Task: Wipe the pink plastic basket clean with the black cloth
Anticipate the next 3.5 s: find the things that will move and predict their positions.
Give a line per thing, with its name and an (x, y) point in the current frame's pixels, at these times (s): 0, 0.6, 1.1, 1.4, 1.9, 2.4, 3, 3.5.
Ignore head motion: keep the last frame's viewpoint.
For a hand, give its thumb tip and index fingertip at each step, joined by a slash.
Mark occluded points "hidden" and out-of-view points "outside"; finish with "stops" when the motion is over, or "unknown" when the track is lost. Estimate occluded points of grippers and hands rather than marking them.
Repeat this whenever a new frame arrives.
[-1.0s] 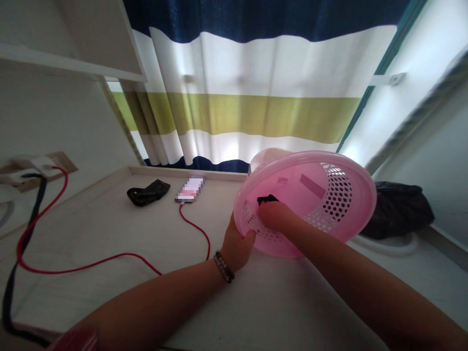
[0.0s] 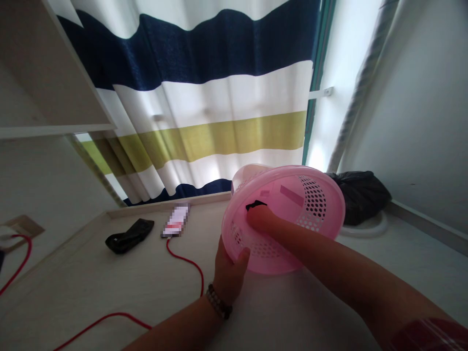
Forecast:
pink plastic basket: (283, 218) (280, 217) (283, 216) (276, 212) stops
black cloth: (255, 205) (254, 215) (247, 208) (239, 215) (244, 207) (255, 215) (250, 210) (246, 211)
right hand: (246, 225)/(245, 217) (253, 234)/(252, 227) (248, 219)/(243, 212) (244, 222)/(234, 213) (250, 217)/(242, 213) (258, 230)/(253, 223) (253, 229)/(251, 221) (245, 220)/(244, 214)

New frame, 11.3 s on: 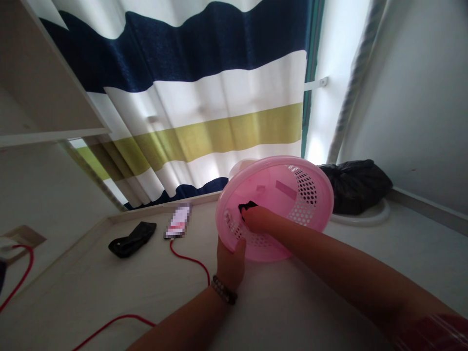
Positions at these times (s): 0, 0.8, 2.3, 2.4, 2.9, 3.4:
pink plastic basket: (275, 208) (276, 197) (273, 203) (273, 203) (273, 204) (270, 206)
black cloth: (247, 207) (249, 196) (254, 220) (253, 220) (249, 197) (253, 212)
right hand: (248, 222)/(243, 212) (245, 213)/(244, 206) (256, 232)/(252, 231) (258, 234)/(253, 231) (248, 212)/(248, 205) (254, 226)/(252, 223)

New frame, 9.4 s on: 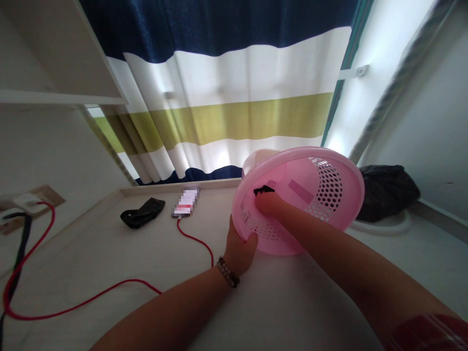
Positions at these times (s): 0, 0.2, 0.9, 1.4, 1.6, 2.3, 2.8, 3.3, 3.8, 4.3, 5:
pink plastic basket: (298, 200) (298, 199) (298, 197) (295, 196) (296, 196) (291, 194) (290, 196) (291, 194) (290, 188) stops
black cloth: (264, 198) (265, 199) (266, 190) (265, 197) (274, 211) (263, 188) (265, 201) (262, 187) (262, 202) (262, 198) (269, 197)
left hand: (254, 233)/(247, 209) (255, 234)/(246, 209) (253, 235)/(242, 207) (250, 226)/(240, 206) (249, 226)/(238, 205) (250, 225)/(242, 205) (249, 227)/(242, 208) (250, 228)/(242, 207) (251, 227)/(245, 208) (252, 227)/(240, 204) (252, 227)/(240, 205)

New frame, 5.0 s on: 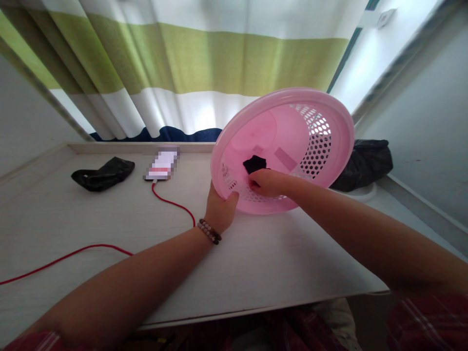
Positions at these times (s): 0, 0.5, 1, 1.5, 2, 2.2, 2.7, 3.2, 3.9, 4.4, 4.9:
black cloth: (254, 164) (254, 164) (254, 164) (254, 164) (254, 164) (254, 164) (254, 164) (256, 169) (248, 174) (251, 162) (249, 160)
right hand: (254, 189)/(255, 189) (254, 193)/(253, 188) (254, 191)/(256, 191) (255, 193)/(255, 192) (250, 186)/(254, 192) (258, 187)/(263, 195) (403, 307)/(385, 307) (273, 185)/(263, 174) (257, 184)/(253, 183) (252, 174)/(248, 168) (243, 168)/(244, 166)

